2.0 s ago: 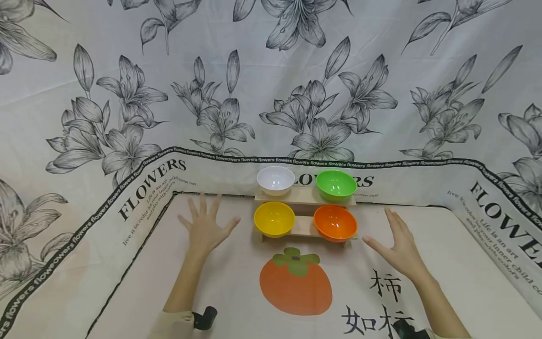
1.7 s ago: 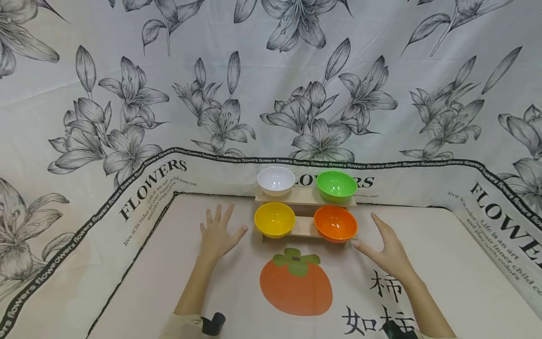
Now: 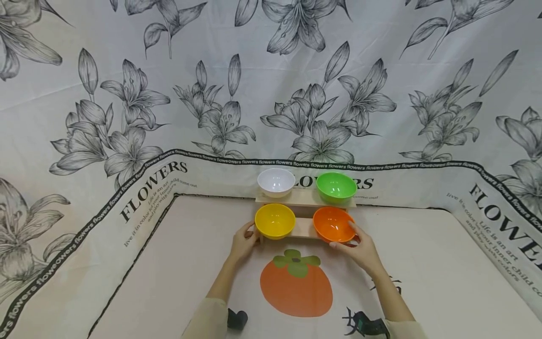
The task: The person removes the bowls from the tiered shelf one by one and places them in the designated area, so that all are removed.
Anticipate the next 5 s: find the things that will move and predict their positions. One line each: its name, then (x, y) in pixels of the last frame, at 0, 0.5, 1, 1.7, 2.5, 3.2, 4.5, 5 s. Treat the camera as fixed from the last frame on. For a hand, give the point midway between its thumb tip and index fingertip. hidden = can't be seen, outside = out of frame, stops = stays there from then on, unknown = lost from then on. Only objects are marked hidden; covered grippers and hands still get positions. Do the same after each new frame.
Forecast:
orange bowl: (334, 224) (335, 235) (318, 259) (285, 275) (272, 269) stops
right hand: (349, 230) (350, 242) (334, 263) (302, 277) (287, 271) (294, 262) (289, 226) (296, 227)

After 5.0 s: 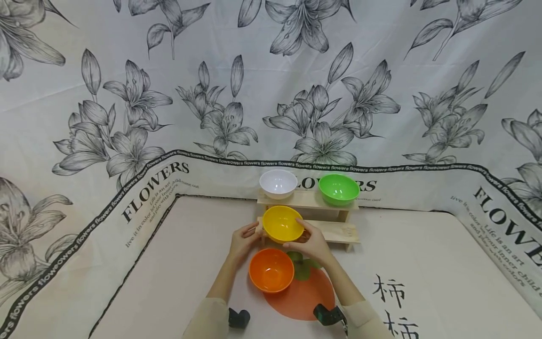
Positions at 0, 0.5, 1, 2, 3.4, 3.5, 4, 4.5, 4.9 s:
yellow bowl: (283, 224) (303, 238) (309, 251) (316, 265) stops
right hand: (298, 229) (319, 242) (326, 255) (333, 268) (343, 254) (346, 248) (360, 215) (359, 199) (355, 194)

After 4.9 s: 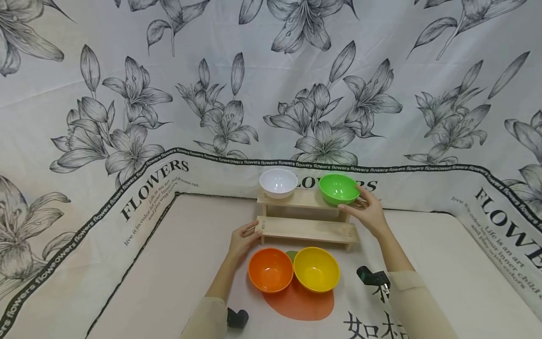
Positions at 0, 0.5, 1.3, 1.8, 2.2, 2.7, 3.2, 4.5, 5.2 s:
green bowl: (340, 189) (339, 190) (342, 203) (346, 221) (351, 239) (359, 257) (362, 265) (357, 264) (357, 264)
right hand: (356, 194) (354, 194) (357, 207) (362, 227) (367, 245) (373, 260) (377, 269) (381, 250) (355, 211)

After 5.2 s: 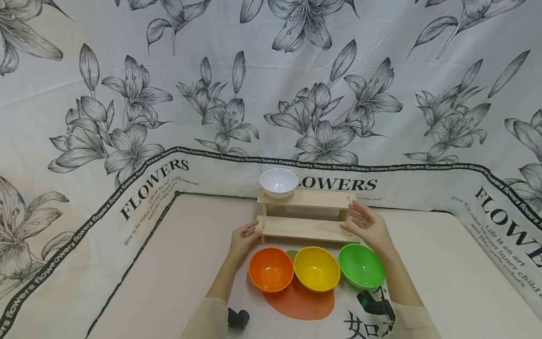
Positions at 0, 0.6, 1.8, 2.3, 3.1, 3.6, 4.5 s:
white bowl: (279, 183) (279, 183) (278, 181) (278, 181) (303, 195) (334, 215) (400, 251)
right hand: (355, 211) (329, 194) (300, 185) (295, 187) (320, 202) (351, 223) (419, 260)

